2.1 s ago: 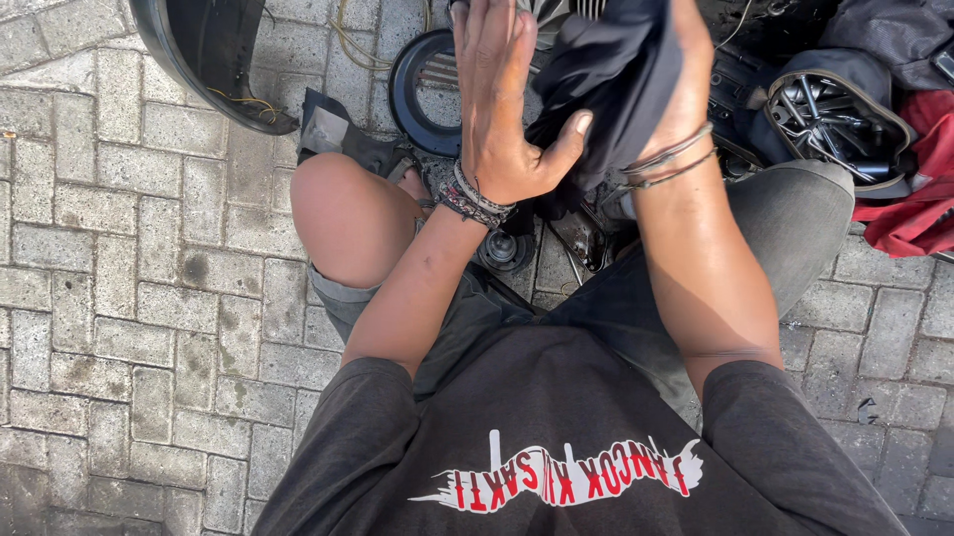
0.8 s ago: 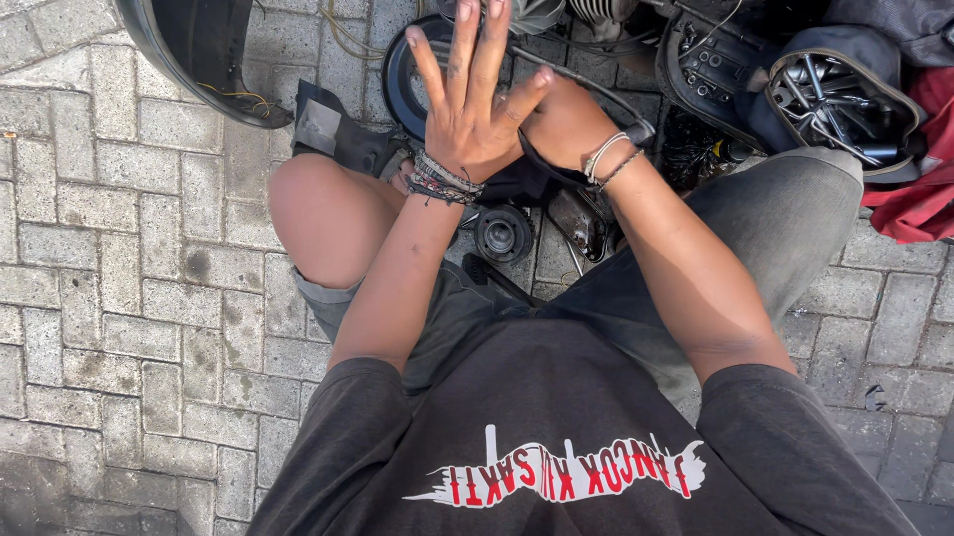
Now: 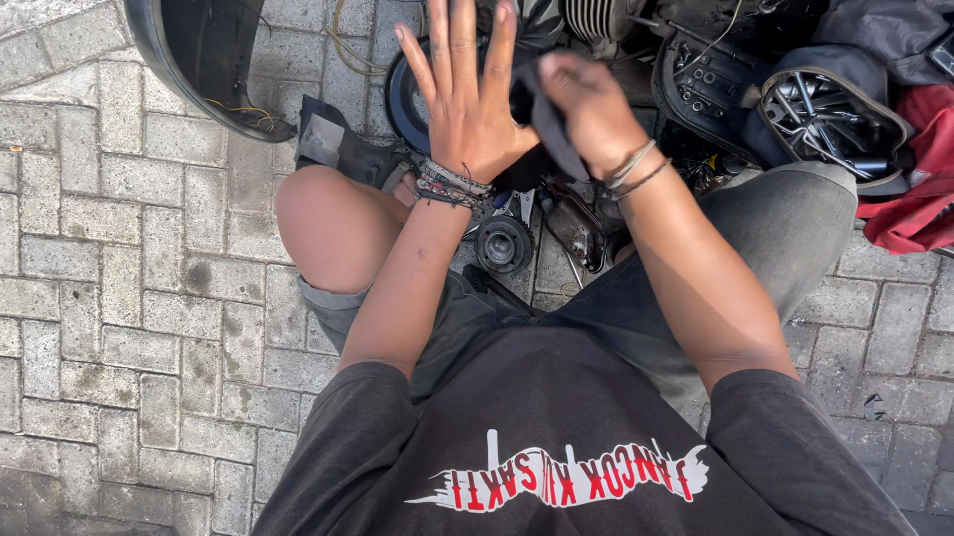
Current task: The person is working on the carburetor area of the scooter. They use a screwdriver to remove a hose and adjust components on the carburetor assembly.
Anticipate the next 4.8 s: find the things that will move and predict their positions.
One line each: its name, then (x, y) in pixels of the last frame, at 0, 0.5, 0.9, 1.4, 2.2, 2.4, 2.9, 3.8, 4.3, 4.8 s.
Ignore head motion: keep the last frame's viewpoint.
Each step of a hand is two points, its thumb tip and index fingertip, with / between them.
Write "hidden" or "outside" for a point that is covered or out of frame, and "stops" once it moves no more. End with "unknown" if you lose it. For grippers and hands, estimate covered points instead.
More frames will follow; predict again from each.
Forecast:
black cloth rag: (543, 127) (535, 113) (528, 89) (589, 85) (563, 100) (558, 91) (546, 128) (568, 101) (514, 97) (560, 110)
left hand: (529, 99)/(507, 19) (535, 103)/(505, 14) (539, 106)/(525, 51) (555, 163)/(586, 82) (549, 176)/(551, 136) (537, 176)/(536, 136) (547, 185)/(542, 139) (535, 195)/(535, 138) (548, 182)/(559, 134) (553, 178)/(539, 164)
right hand: (543, 74)/(542, 96) (570, 53)/(555, 81) (519, 84)/(506, 50) (642, 9)/(634, 22) (584, 20)/(582, 40) (578, 37)/(563, 24) (531, 58)/(530, 64) (611, 11)/(609, 45) (506, 94)/(511, 93) (574, 39)/(565, 60)

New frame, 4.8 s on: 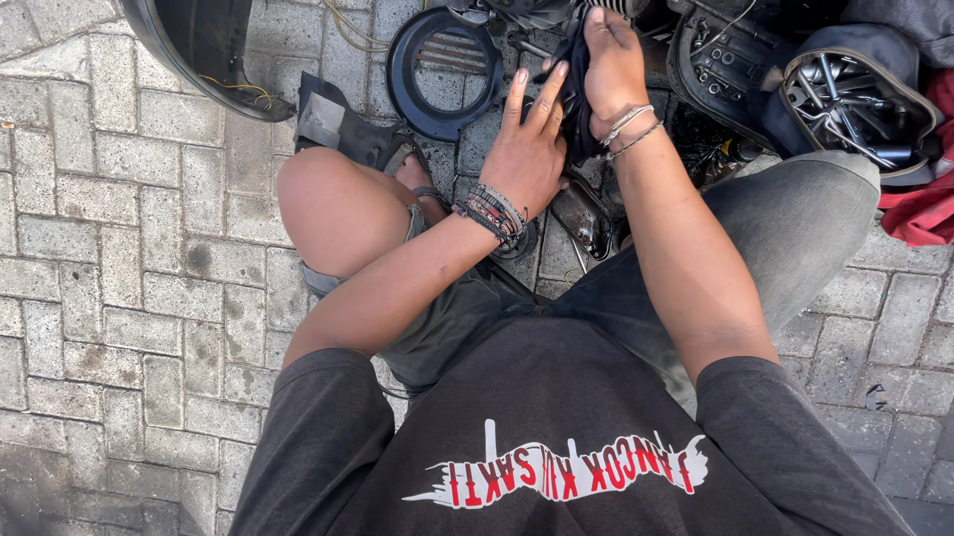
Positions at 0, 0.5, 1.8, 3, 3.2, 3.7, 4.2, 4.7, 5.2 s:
black cloth rag: (577, 89) (554, 133) (567, 96) (562, 107) (559, 114) (532, 166) (500, 83) (491, 144) (502, 149)
left hand: (568, 162)/(553, 147) (555, 162)/(566, 122) (554, 170)/(549, 156) (498, 69)/(520, 54) (519, 86)/(533, 100) (553, 88)/(564, 70) (478, 53)/(505, 44) (470, 47)/(484, 68) (498, 79)/(521, 71)
right hand: (594, 12)/(584, 36) (523, 57)/(549, 94) (573, 25)/(544, 54) (632, 28)/(636, 13) (624, 36)/(621, 23) (571, 55)/(571, 37) (546, 70)/(536, 12) (505, 138)/(485, 48) (508, 124)/(500, 69)

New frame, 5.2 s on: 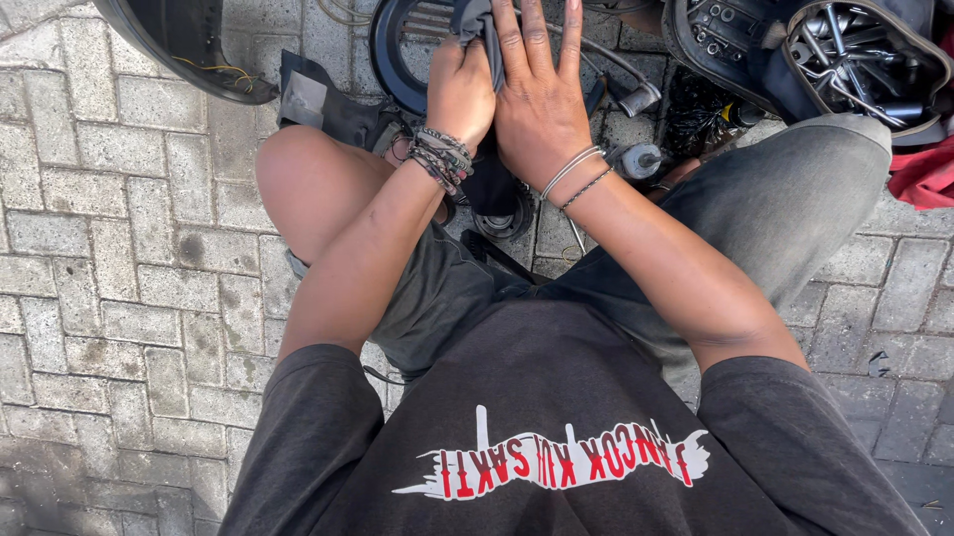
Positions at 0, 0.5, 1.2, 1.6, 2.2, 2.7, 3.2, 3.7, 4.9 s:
black cloth rag: (486, 119) (497, 95) (498, 109) (499, 106) (499, 108) (500, 97) (529, 56) (473, 81) (539, 96)
left hand: (477, 42)/(502, 32) (496, 62)/(491, 88) (497, 65)/(480, 99) (510, 63)/(503, 73) (521, 64)/(509, 90) (506, 63)/(489, 94) (528, 65)/(533, 79) (448, 52)/(466, 27) (517, 102)/(531, 97)
right hand: (490, 91)/(479, 30) (518, 96)/(502, 28) (505, 144)/(502, 46) (514, 110)/(506, 26) (516, 108)/(502, 16) (501, 153)/(499, 26) (510, 130)/(504, 69) (500, 178)/(490, 143) (501, 190)/(504, 161)

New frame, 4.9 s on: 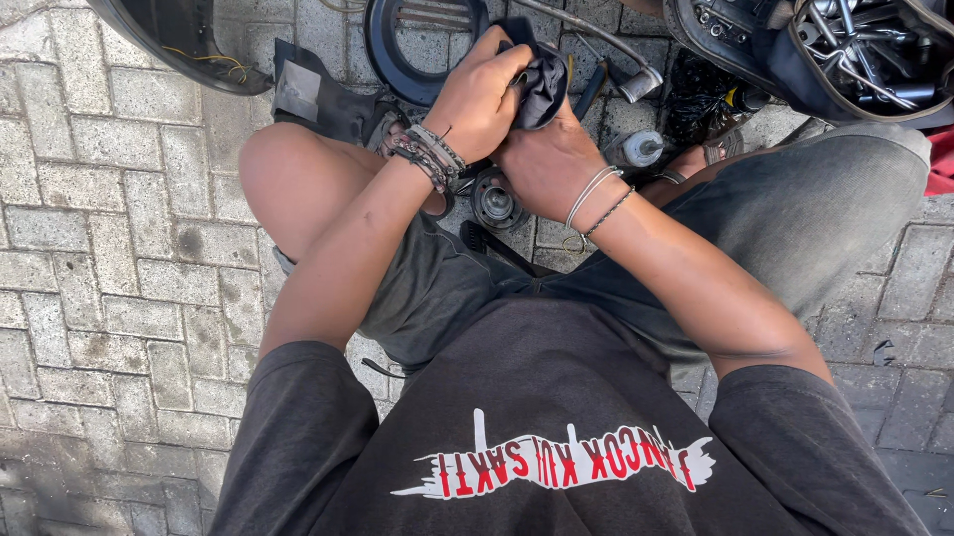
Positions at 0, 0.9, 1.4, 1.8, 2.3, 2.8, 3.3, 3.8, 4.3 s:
black cloth rag: (534, 82) (558, 78) (553, 102) (507, 70) (558, 108) (706, 107) stops
red cloth: (941, 161) (941, 161) (941, 161) (941, 161) (941, 161) (907, 135) (877, 113) (841, 139) hidden
left hand: (510, 88)/(524, 83) (532, 79)/(537, 66) (531, 107)/(540, 103) (488, 24)/(503, 8) (583, 90)/(585, 73) (929, 155)/outside (860, 148)/(931, 100) (841, 131)/(921, 102) (656, 93)/(653, 93)
right hand: (496, 179)/(499, 149) (495, 188)/(489, 157) (491, 209)/(506, 186) (478, 209)/(455, 157) (618, 139)/(635, 108) unknown

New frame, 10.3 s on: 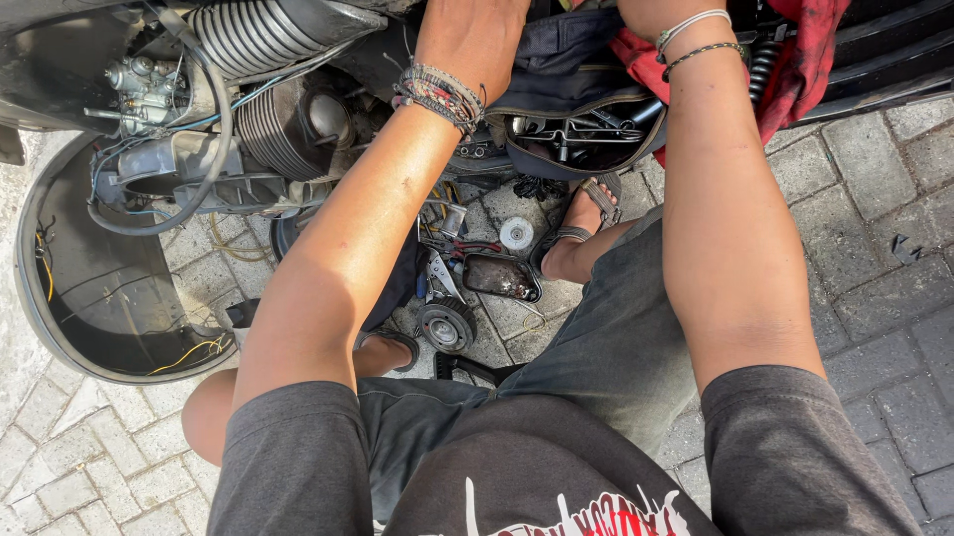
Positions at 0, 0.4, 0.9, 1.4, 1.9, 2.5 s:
small yellow and red packet: hidden outside outside (503, 43) (493, 31) outside
dark blue-grey fabric bag: (566, 45) (566, 45) (568, 42) (588, 38) (560, 44) outside
left hand: (482, 31)/(516, 6) (508, 48)/(520, 19) (511, 48)/(530, 1) (504, 67)/(513, 55) (501, 44)/(510, 39) (519, 42)/(521, 3)

